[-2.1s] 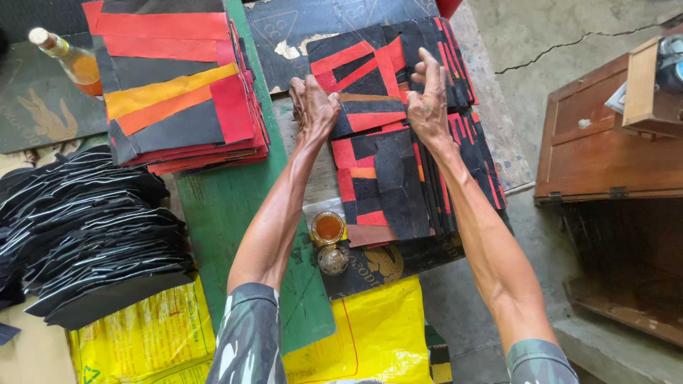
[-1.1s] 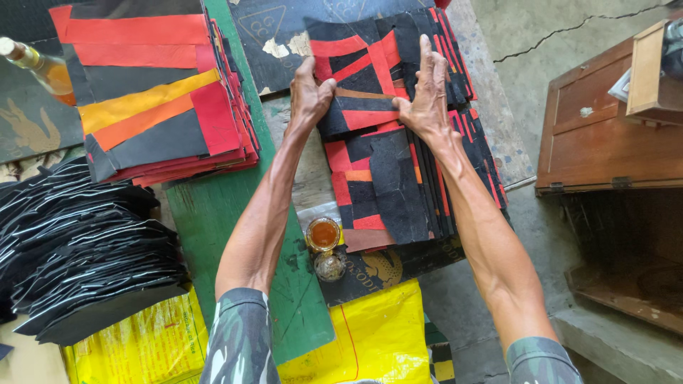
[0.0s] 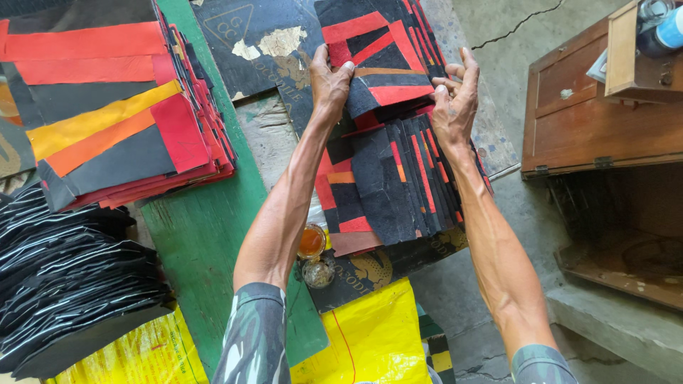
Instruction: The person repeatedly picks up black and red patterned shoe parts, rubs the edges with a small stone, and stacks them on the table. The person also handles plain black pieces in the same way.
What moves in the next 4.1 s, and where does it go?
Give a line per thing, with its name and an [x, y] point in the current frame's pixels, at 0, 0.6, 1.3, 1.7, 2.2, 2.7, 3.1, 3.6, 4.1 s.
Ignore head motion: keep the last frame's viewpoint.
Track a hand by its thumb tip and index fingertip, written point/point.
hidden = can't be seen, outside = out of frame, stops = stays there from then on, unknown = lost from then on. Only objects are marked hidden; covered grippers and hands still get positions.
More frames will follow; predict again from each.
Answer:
black and red patchwork panel with brown stripe: [374, 59] [373, 63] [355, 98] stops
plain black leather piece: [94, 341] [94, 341] [94, 341] [94, 341] [80, 332] [94, 326] outside outside [79, 347]
left hand: [352, 60]/[346, 42] [357, 65]/[348, 50] [201, 258]/[193, 240] [152, 302]/[138, 290] [154, 305]/[151, 283] [160, 307]/[162, 289] outside outside outside
right hand: [445, 88]/[466, 48] [451, 112]/[472, 72] [338, 240]/[320, 236] [342, 228]/[326, 226] [346, 225]/[326, 225] [346, 230]/[319, 216] [345, 225]/[325, 224] [344, 235]/[326, 231] [347, 232]/[330, 226]

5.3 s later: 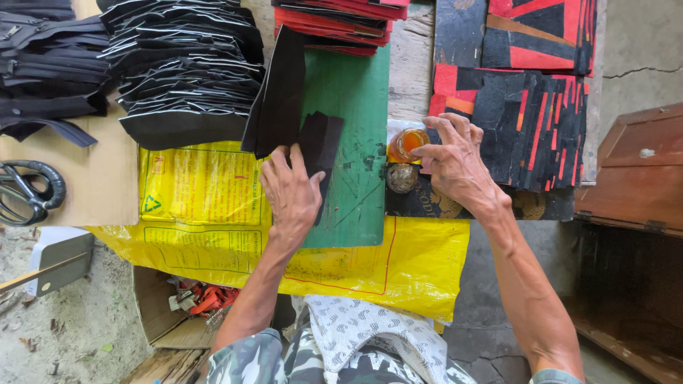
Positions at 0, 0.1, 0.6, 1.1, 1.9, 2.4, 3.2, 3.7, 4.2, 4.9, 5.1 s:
plain black leather piece: [318, 155] [317, 155] [349, 186] [390, 200] [388, 193] [379, 180] [383, 177] [375, 159] [365, 144] [383, 134] [379, 129]
left hand: [320, 175]/[296, 148] [320, 175]/[299, 152] [353, 199]/[353, 172] [391, 211]/[395, 174] [390, 204]/[393, 166] [382, 187]/[382, 150] [385, 186]/[385, 148] [375, 160]/[366, 143] [371, 176]/[368, 143] [389, 180]/[387, 138] [388, 176]/[385, 134]
right hand: [425, 169]/[414, 155] [425, 169]/[414, 156] [439, 161]/[435, 138] [424, 168]/[437, 139] [421, 175]/[430, 144] [419, 200]/[417, 173] [413, 188]/[417, 145] [426, 171]/[419, 159] [428, 160]/[420, 157] [408, 170]/[416, 136] [405, 176]/[410, 144]

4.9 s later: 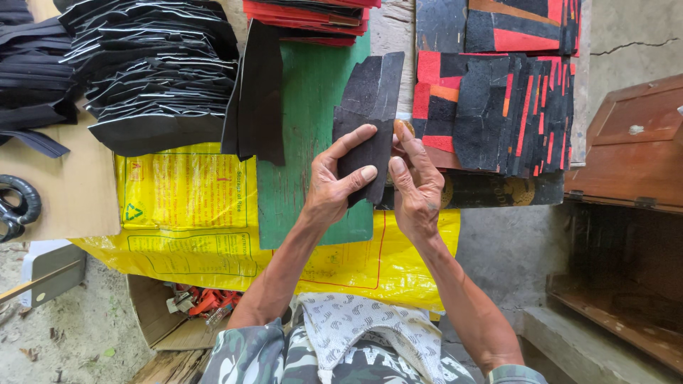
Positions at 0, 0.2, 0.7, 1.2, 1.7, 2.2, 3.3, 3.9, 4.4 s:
plain black leather piece: [367, 126] [363, 121] [355, 113] [347, 109] [353, 116] [380, 132] outside [515, 11] [514, 9]
left hand: [375, 173]/[371, 130] [374, 169]/[369, 126] [374, 161]/[365, 118] [368, 150]/[356, 107] [372, 153]/[363, 112] [383, 179]/[382, 133] [495, 8]/outside [517, 30]/outside [510, 27]/outside
right hand: [394, 163]/[401, 127] [391, 168]/[395, 135] [389, 183]/[388, 151] [384, 197]/[383, 170] [398, 195]/[389, 154] [422, 169]/[421, 121] [599, 171]/[626, 133] [539, 186]/[553, 157] [540, 189]/[550, 160]

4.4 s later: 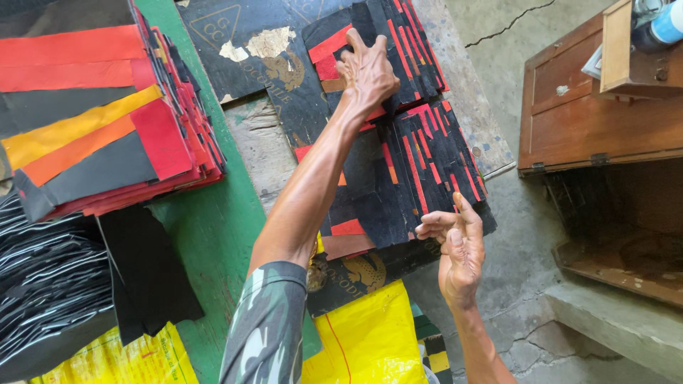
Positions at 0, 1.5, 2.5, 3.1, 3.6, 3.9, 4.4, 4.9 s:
plain black leather piece: [379, 55] [301, 145] stops
black and red patchwork panel with yellow and orange stripes: [80, 107] [117, 78] [28, 105] [182, 175] [221, 202] [252, 273] [289, 301] [290, 305]
left hand: [380, 73]/[376, 46] [215, 124]/[176, 107] outside [164, 240]/[168, 206] [203, 229]/[205, 197] [230, 300]/[230, 253] [270, 308]/[273, 273] [273, 310]/[275, 276]
right hand: [456, 232]/[457, 195] [336, 232]/[319, 227] [334, 230]/[316, 225] [334, 228]/[318, 224] [331, 227]/[321, 220] [325, 220]/[325, 178] [320, 256]/[318, 216] [320, 264]/[316, 228]

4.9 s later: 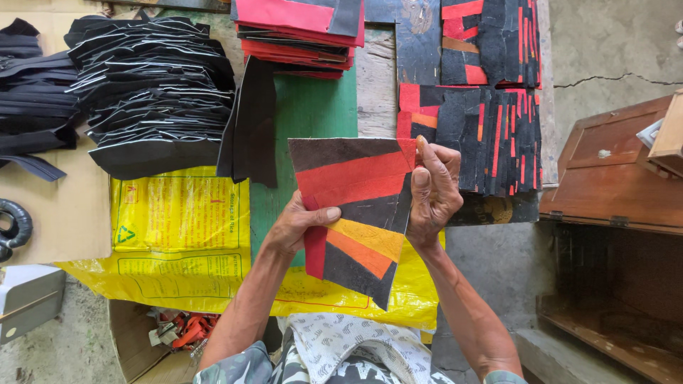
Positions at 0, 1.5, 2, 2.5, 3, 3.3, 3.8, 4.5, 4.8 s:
black and red patchwork panel with yellow and orange stripes: [352, 213] [345, 190] [340, 179] [334, 172] [343, 188] [349, 203] [331, 183] [323, 168] [322, 144]
left hand: [334, 212]/[342, 188] [330, 197]/[334, 172] [325, 187]/[327, 165] [323, 182]/[325, 164] [330, 196]/[334, 167] [334, 208]/[341, 177] [312, 197]/[320, 159] [311, 189]/[313, 147] [312, 170]/[310, 127]
right hand: [416, 171]/[423, 141] [407, 189]/[406, 155] [402, 197]/[401, 165] [415, 211]/[400, 177] [413, 191]/[407, 145] [426, 176]/[417, 130] [399, 176]/[388, 168] [405, 164]/[391, 164] [400, 176]/[396, 145]

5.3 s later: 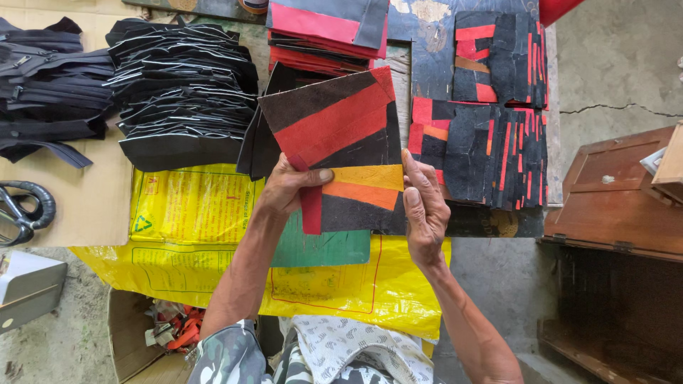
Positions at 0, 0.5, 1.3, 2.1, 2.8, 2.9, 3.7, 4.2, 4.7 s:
black and red patchwork panel with yellow and orange stripes: [339, 153] [334, 148] [327, 141] [317, 152] [325, 144] [322, 139] [321, 135] stops
left hand: [327, 175]/[326, 138] [324, 173]/[323, 141] [320, 167]/[320, 136] [309, 187]/[306, 145] [319, 179]/[319, 137] [318, 174]/[317, 133] [316, 168]/[314, 133] stops
right hand: [410, 190]/[408, 158] [407, 197]/[403, 162] [405, 209]/[398, 176] [410, 185]/[399, 176] [415, 181]/[401, 176] [415, 187]/[405, 170] [404, 205]/[399, 177] [399, 217]/[397, 187] [400, 219]/[399, 177]

